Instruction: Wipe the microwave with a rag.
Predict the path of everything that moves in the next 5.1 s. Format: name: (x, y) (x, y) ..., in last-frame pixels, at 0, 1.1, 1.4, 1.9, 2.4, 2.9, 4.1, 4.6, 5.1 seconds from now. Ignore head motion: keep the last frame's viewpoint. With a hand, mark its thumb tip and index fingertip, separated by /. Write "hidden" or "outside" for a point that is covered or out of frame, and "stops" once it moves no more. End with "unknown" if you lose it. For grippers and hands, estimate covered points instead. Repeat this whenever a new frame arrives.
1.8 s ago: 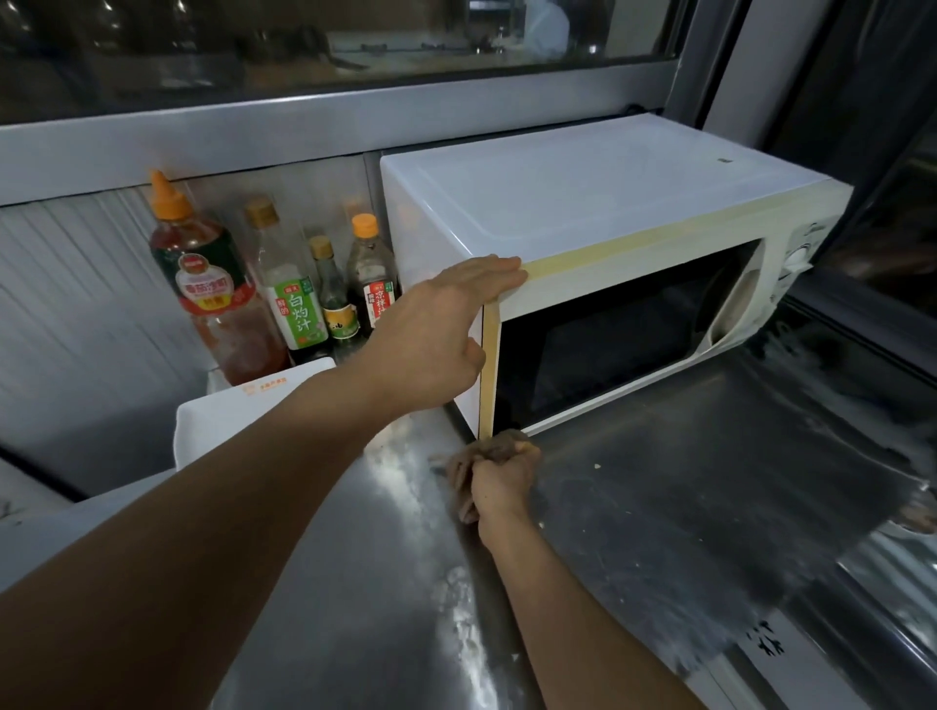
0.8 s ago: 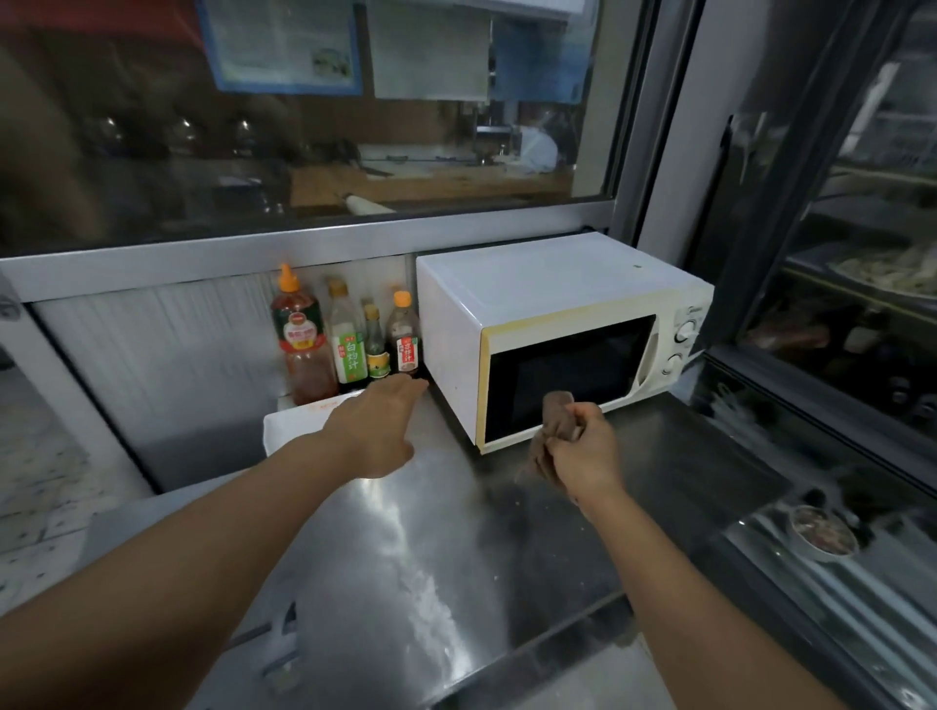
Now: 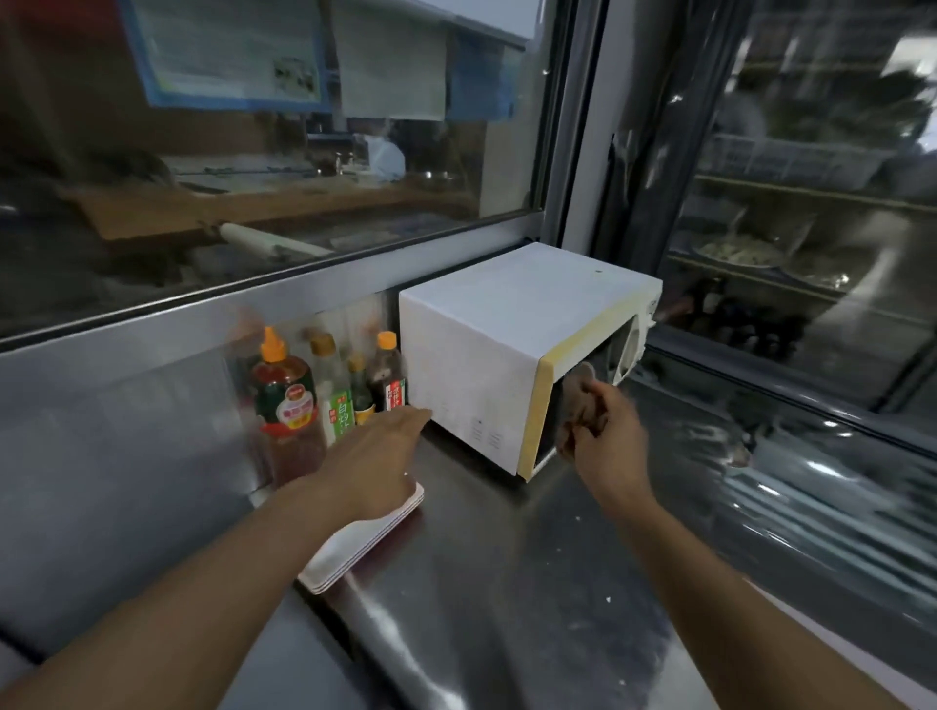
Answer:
brown rag: (578, 403) (520, 340) (523, 378) (496, 335) (466, 334) (451, 323) (418, 314) (430, 330) (457, 336)
left hand: (418, 467)/(432, 395) (432, 355)/(449, 304) (430, 353)/(447, 305) (414, 336)/(434, 292) (405, 329)/(428, 287) (396, 331)/(422, 287) (395, 357)/(414, 286) (391, 362)/(416, 290) (416, 370)/(440, 296)
right hand: (595, 422)/(584, 380) (529, 373)/(521, 339) (526, 415)/(510, 386) (494, 370)/(477, 342) (477, 356)/(462, 338) (458, 349)/(449, 327) (426, 368)/(411, 338) (432, 374)/(422, 344) (463, 385)/(449, 356)

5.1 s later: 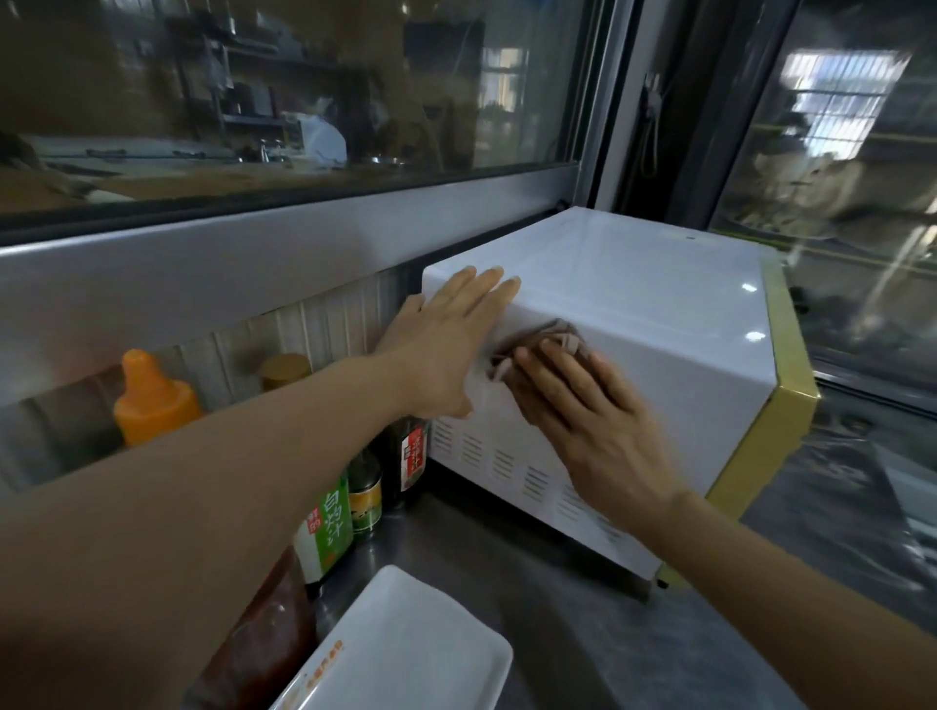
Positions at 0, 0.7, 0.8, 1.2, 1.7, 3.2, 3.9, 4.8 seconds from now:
brown rag: (539, 343) (578, 497) (607, 486) (673, 468) (735, 428) (519, 420) (455, 414) (478, 451)
left hand: (467, 411)/(509, 270) (481, 421)/(508, 278) (483, 421)/(508, 277) (480, 416)/(508, 278) (486, 412)/(508, 279) (455, 384)/(511, 277) stops
right hand: (560, 432)/(524, 380) (630, 570)/(569, 514) (663, 546)/(602, 491) (713, 548)/(659, 489) (727, 495)/(717, 440) (541, 489)/(505, 441) (481, 479)/(460, 441) (513, 505)/(484, 481)

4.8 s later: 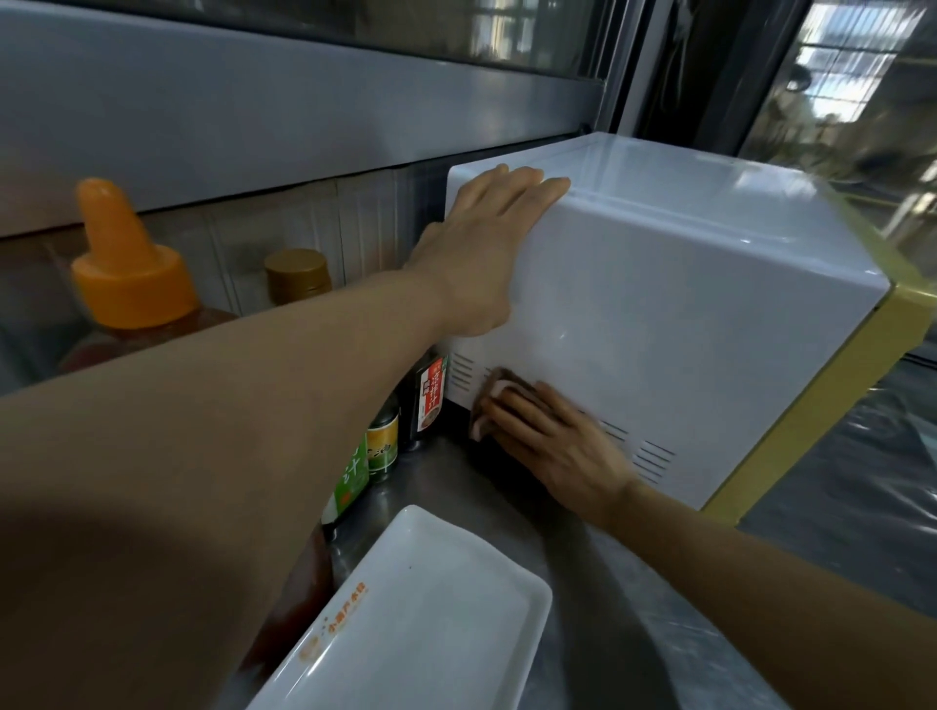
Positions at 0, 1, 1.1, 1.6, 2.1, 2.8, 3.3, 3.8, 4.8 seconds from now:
brown rag: (498, 391) (522, 407) (572, 436) (691, 511) outside (790, 409) (832, 356) (718, 490) (799, 477)
left hand: (491, 307)/(555, 179) (544, 340)/(607, 201) (546, 341)/(606, 202) (551, 348)/(608, 205) (593, 331)/(638, 183) (616, 355)/(688, 216) (616, 359)/(688, 218) (613, 357)/(686, 221) (632, 357)/(675, 217)
right hand: (536, 447)/(504, 422) (573, 476)/(544, 447) (619, 502)/(577, 463) (757, 577)/(703, 528) outside (769, 427)/(805, 416) (853, 345)/(892, 329) (709, 487)/(743, 478) (806, 511)/(802, 440)

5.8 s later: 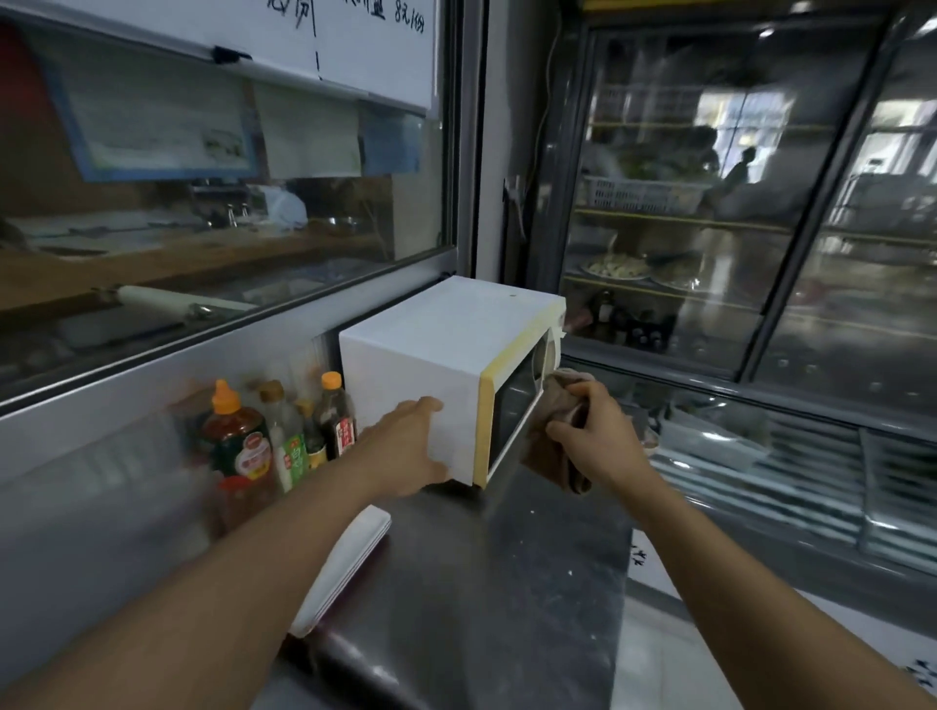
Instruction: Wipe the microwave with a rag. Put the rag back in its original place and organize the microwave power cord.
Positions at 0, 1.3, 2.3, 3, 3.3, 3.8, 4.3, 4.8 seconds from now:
brown rag: (556, 427) outside (831, 470) (777, 456) (771, 480) (717, 513) (670, 547) (606, 581)
left hand: (456, 469)/(446, 397) outside (786, 446)/(785, 445) (745, 444)/(754, 450) (738, 472)/(745, 487) (686, 510)/(690, 523) (641, 551)/(646, 566) (583, 589)/(587, 602)
right hand: (554, 421)/(561, 388) outside (877, 474)/(865, 454) (800, 451)/(783, 435) (790, 469)/(770, 456) (734, 499)/(710, 485) (681, 530)/(659, 520) (615, 563)/(602, 554)

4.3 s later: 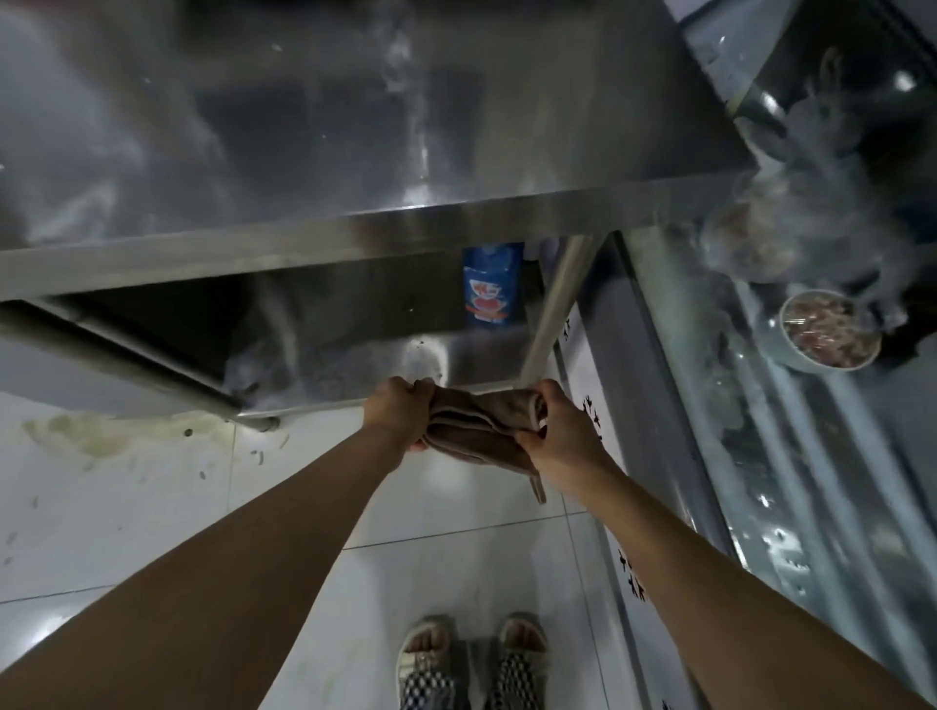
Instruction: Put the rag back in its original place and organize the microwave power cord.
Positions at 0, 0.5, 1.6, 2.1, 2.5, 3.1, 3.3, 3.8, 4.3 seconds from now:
brown rag: (483, 425) (479, 393) (472, 360) stops
left hand: (427, 376)/(428, 399) (439, 367)/(439, 383) (445, 352)/(429, 348) (442, 377)/(423, 362) (446, 401)/(422, 373) (491, 298)/(470, 228) (547, 187)/(510, 100) unknown
right hand: (516, 429)/(519, 385) (503, 390)/(502, 367) (490, 388)/(496, 352) (501, 417)/(507, 378) (524, 425)/(529, 371) (737, 371)/(739, 233) outside unknown

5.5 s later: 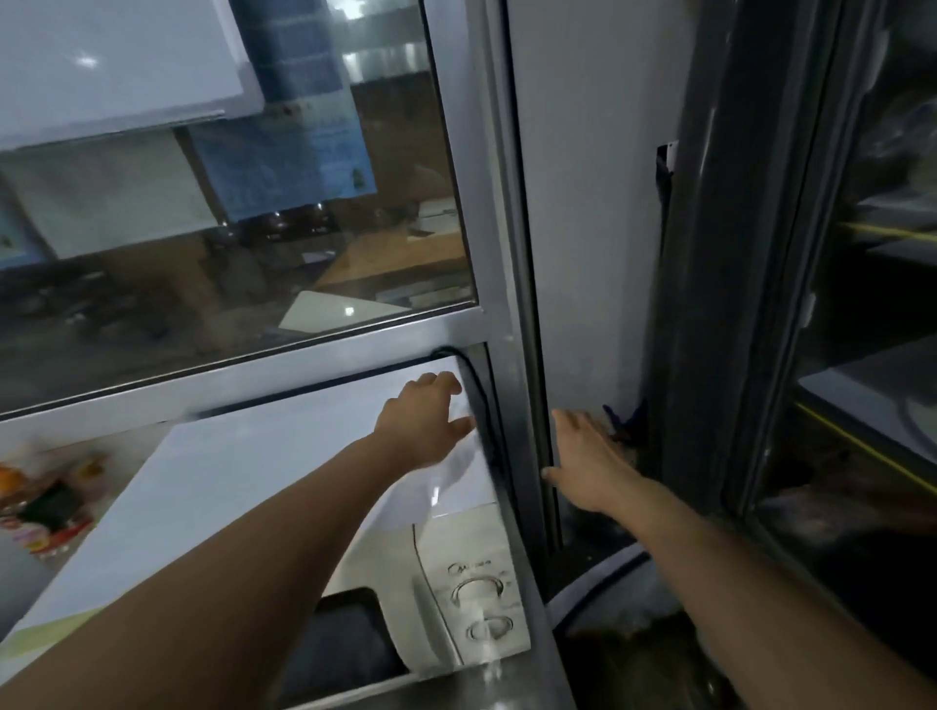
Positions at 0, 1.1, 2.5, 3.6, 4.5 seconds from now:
black power cord: (474, 378) (479, 376) (540, 313) (592, 216) (702, 79)
left hand: (472, 412)/(457, 381) (457, 364)/(447, 347) (493, 296)/(493, 302) (542, 199)/(545, 202) (597, 219)/(587, 177)
right hand: (539, 463)/(548, 419) (502, 443)/(504, 448) (565, 361)/(564, 365) (624, 266)/(624, 281) (794, 92)/(793, 104)

